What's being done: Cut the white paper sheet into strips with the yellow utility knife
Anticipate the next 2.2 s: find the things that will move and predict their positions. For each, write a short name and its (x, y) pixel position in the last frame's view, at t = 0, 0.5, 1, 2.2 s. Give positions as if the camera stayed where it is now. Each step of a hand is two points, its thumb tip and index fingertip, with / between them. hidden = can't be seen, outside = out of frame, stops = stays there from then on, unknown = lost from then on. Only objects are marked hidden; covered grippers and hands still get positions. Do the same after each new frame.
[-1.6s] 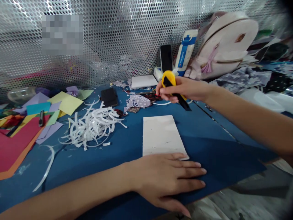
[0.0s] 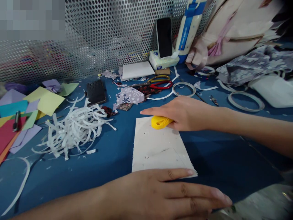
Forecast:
left hand: outside/(214, 212) outside/(215, 215) outside/(214, 219) outside

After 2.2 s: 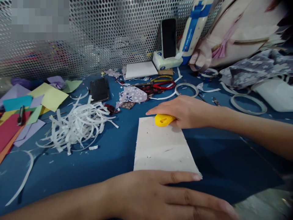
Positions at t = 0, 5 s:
yellow utility knife: (168, 120) (193, 91)
white paper sheet: (164, 147) (170, 118)
left hand: outside (150, 149)/(172, 129)
right hand: (168, 121)/(148, 115) (178, 100)/(182, 99)

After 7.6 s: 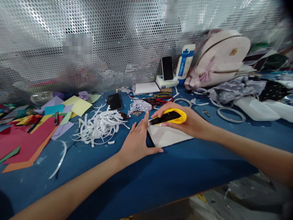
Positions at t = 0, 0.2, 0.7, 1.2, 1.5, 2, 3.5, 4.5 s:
yellow utility knife: (168, 117) (169, 116) (171, 120) (175, 132) (175, 132) (177, 129) (183, 138) (188, 144)
right hand: (161, 126)/(159, 119) (159, 124)/(158, 116) (157, 125)/(157, 122) (159, 130)/(158, 129) (157, 128)/(158, 130) (160, 123)/(160, 127) (163, 130)/(163, 134) (167, 135)/(167, 141)

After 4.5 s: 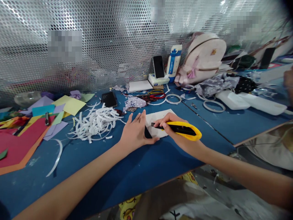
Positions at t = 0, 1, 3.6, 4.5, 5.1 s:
yellow utility knife: (179, 129) (191, 138) hidden (185, 108) (188, 108)
right hand: (161, 124)/(162, 129) (169, 130)/(170, 136) unknown

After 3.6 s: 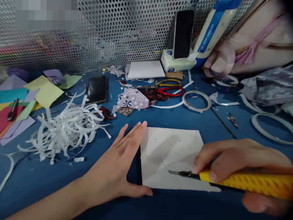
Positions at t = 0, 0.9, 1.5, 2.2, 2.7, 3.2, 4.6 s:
yellow utility knife: hidden (241, 169) (246, 164) (271, 190) hidden hidden hidden
left hand: (152, 194)/(148, 125) (153, 193)/(148, 125) (153, 189)/(148, 124) (151, 185)/(148, 123) (154, 188)/(149, 127) (156, 188)/(150, 127) (154, 185)/(147, 129)

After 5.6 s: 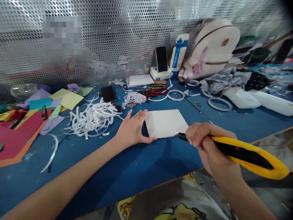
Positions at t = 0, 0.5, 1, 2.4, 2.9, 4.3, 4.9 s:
yellow utility knife: (229, 149) (254, 125) (218, 88) (168, 99) (167, 98) (176, 100) (177, 98)
white paper sheet: (165, 123) (165, 123) (171, 139) (172, 144) stops
left hand: (157, 140)/(149, 112) (156, 141)/(151, 109) (154, 153)/(157, 113) (152, 155)/(156, 113) stops
right hand: (195, 131)/(200, 150) (249, 113)/(265, 132) (201, 95)/(215, 103) (162, 89)/(164, 93) (164, 88)/(163, 98) (166, 122)/(164, 120) (166, 120)/(165, 117)

